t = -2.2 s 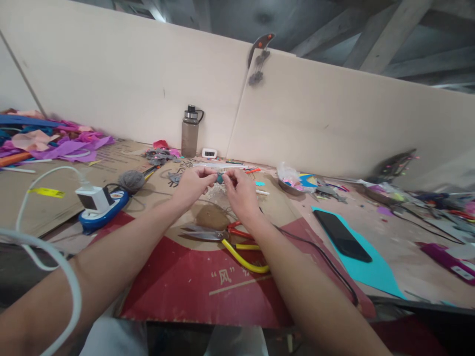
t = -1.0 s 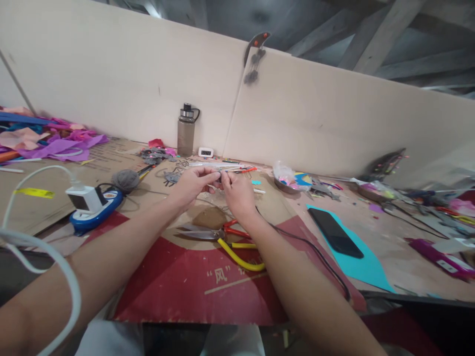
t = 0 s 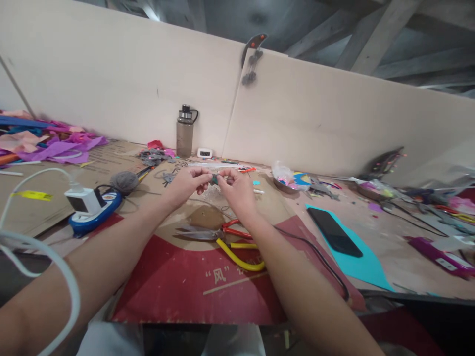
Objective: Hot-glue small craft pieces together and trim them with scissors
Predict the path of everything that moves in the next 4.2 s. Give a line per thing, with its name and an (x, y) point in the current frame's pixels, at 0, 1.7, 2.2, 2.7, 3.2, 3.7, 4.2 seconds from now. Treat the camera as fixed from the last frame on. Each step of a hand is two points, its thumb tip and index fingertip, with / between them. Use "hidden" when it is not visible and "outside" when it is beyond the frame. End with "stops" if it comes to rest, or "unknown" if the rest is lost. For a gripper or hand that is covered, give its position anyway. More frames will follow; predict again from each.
small teal craft piece wrapped with gray yarn: (215, 179) (192, 162) stops
blue hot glue gun: hidden hidden (230, 161) (224, 164) (218, 168) stops
left hand: (213, 177)/(213, 181) (190, 158)/(189, 161) (190, 160)/(189, 163) stops

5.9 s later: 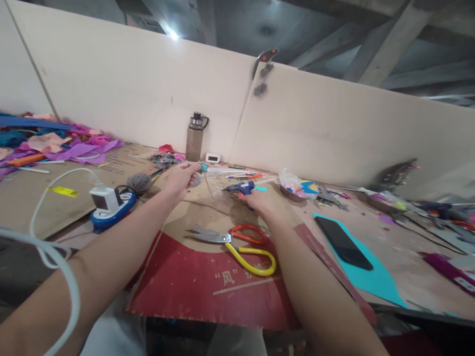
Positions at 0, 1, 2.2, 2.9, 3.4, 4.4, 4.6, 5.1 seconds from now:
small teal craft piece wrapped with gray yarn: (204, 167) (219, 179) (224, 183) (226, 186) (225, 187) (222, 188) stops
left hand: (203, 166)/(198, 169) (216, 177)/(215, 180) (223, 182)/(221, 185) (226, 188)/(223, 188) (226, 189)/(224, 190) (223, 186)/(220, 187) (226, 190)/(223, 187) (217, 190)/(217, 191)

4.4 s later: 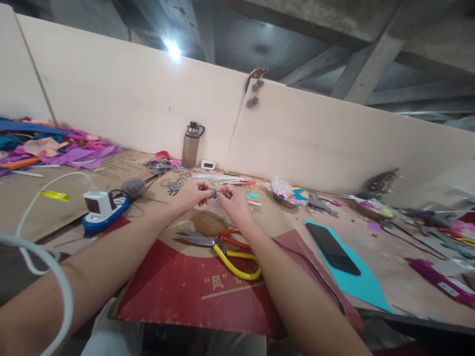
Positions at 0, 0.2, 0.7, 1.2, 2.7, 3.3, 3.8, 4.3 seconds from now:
small teal craft piece wrapped with gray yarn: (215, 194) (215, 195) (212, 196) (223, 187) (217, 197) stops
right hand: (217, 193)/(217, 195) (218, 194)/(218, 196) (213, 196)/(212, 196) (229, 185)/(228, 190) (220, 193)/(221, 198) stops

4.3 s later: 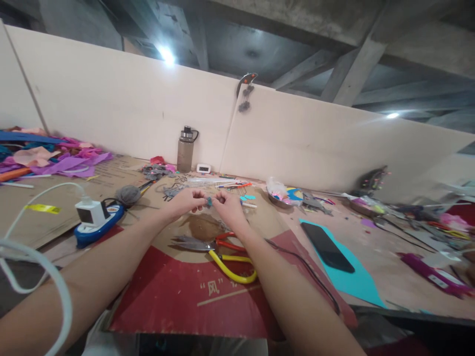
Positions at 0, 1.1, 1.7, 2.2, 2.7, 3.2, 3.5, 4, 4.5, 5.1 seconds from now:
small teal craft piece wrapped with gray yarn: (209, 202) (209, 204) (209, 198) (209, 200) (206, 196) (207, 194) (203, 188) (184, 168) (186, 170) (186, 176)
blue hot glue gun: (224, 202) (224, 202) (224, 202) (224, 202) (224, 202) (224, 202) (224, 202) (224, 202) (224, 203) (219, 179)
left hand: (209, 202)/(208, 203) (209, 193)/(208, 201) (210, 198)/(209, 195) (212, 196)/(207, 198) (206, 197)/(205, 195) (210, 198)/(206, 194) (206, 189)/(200, 190) (187, 170)/(181, 170) (189, 172)/(183, 173) (191, 177)/(184, 179)
right hand: (213, 199)/(213, 202) (213, 200)/(213, 203) (215, 199)/(215, 199) (215, 199)/(213, 199) (214, 198)/(213, 199) (215, 194)/(216, 199) (211, 197)/(211, 202) (232, 196)/(234, 201) (236, 210)/(236, 214) (217, 193)/(216, 184)

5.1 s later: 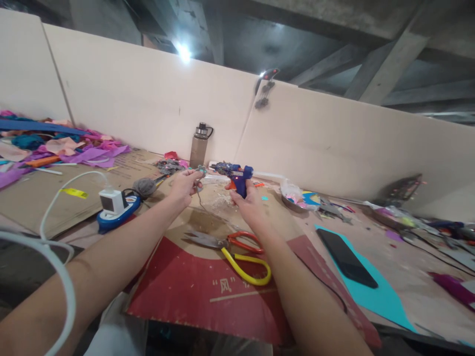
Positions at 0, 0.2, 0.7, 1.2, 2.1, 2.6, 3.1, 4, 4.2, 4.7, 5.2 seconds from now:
small teal craft piece wrapped with gray yarn: (201, 171) (201, 172) (203, 173) (203, 173) (203, 172) (200, 171) (208, 176) (217, 184) (220, 186) (221, 188) (223, 189)
left hand: (206, 172)/(198, 174) (206, 172)/(197, 174) (207, 172)/(198, 174) (208, 172)/(197, 175) (207, 173)/(197, 175) (205, 173)/(197, 173) (211, 176)/(204, 178) (221, 187)/(216, 183) (222, 189)/(218, 185) (223, 190)/(219, 187) (226, 192)/(219, 188)

